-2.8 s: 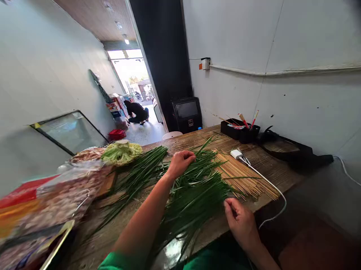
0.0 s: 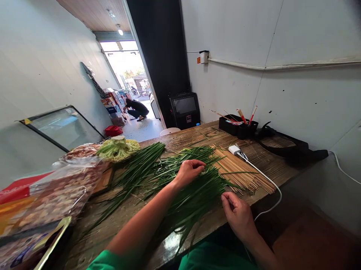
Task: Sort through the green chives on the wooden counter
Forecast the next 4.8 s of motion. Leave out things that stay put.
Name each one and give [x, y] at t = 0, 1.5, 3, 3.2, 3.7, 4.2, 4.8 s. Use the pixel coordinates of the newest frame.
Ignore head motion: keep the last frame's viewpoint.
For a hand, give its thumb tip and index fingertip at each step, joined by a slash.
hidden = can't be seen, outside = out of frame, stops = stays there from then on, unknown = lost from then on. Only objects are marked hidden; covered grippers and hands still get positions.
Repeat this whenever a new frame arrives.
single green chive: hidden hidden [184, 162] [186, 160] [197, 164] [204, 170] [206, 169]
left hand: [204, 168]/[206, 167] [206, 167]/[207, 168] [187, 167]/[188, 164] [187, 162]/[188, 162] [196, 164]/[199, 160] [206, 168]/[207, 168] [207, 168]/[208, 168]

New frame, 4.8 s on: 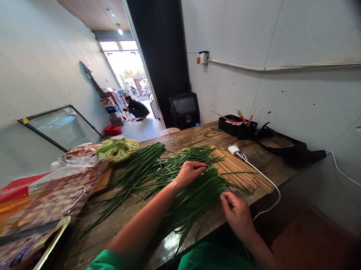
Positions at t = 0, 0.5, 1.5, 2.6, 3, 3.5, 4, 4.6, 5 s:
single green chive: hidden hidden hidden [194, 166] [196, 162] [200, 164] [204, 168] stops
left hand: [206, 168]/[208, 168] [203, 174]/[211, 173] [194, 159]/[195, 158] [194, 167]/[196, 168] [194, 164]/[197, 163] [200, 163]/[200, 164] [204, 168]/[207, 166] stops

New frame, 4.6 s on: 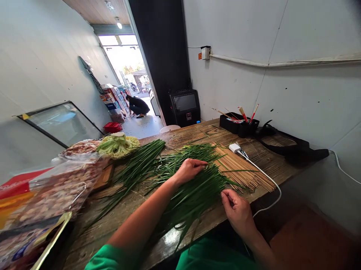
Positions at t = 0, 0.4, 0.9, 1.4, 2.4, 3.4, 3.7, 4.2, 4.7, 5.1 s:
single green chive: hidden hidden hidden hidden [193, 161] [195, 159] [206, 166] stops
left hand: [205, 167]/[208, 165] [206, 168]/[208, 165] [205, 169]/[209, 165] [196, 166]/[200, 164] [190, 163]/[192, 160] [195, 161]/[197, 158] [205, 166]/[208, 167] stops
right hand: [222, 194]/[220, 198] [222, 194]/[220, 197] [222, 193]/[220, 197] [225, 201]/[222, 203] [224, 199]/[222, 201] [222, 194]/[221, 199] stops

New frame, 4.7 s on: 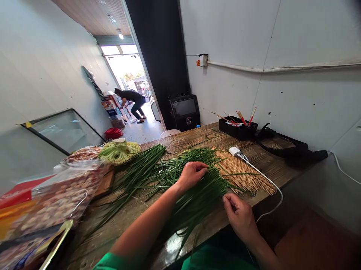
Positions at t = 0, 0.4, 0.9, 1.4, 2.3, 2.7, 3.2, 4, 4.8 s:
single green chive: hidden hidden hidden hidden [194, 166] [200, 162] [204, 167] [207, 169] [207, 169]
left hand: [206, 170]/[209, 170] [207, 170]/[210, 170] [211, 171]/[212, 173] [215, 174]/[210, 182] [197, 170]/[194, 170] [202, 159]/[201, 161] [202, 165]/[204, 167] [208, 168]/[209, 168] [209, 169]/[209, 170]

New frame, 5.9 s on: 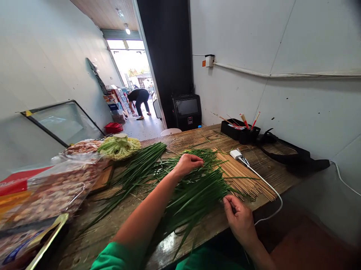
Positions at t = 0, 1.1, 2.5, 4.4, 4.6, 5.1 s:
handful of loose green chives: hidden hidden hidden [187, 164] [186, 159] [185, 142]
left hand: [204, 163]/[205, 164] [187, 146]/[188, 140] [182, 156]/[184, 156] [195, 173]/[193, 170] unknown

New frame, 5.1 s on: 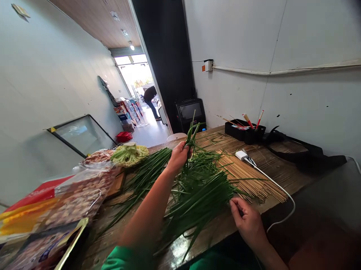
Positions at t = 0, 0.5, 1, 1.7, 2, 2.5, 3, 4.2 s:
handful of loose green chives: [189, 146] [193, 163] hidden hidden hidden hidden hidden hidden
single green chive: hidden hidden hidden [204, 161] [210, 166] [215, 171] stops
left hand: [189, 145]/[191, 148] [181, 163]/[189, 157] [195, 168]/[198, 168] [204, 165]/[204, 167] [210, 166]/[210, 167] [215, 171]/[216, 171] [215, 171]/[215, 171] [212, 172]/[216, 172]

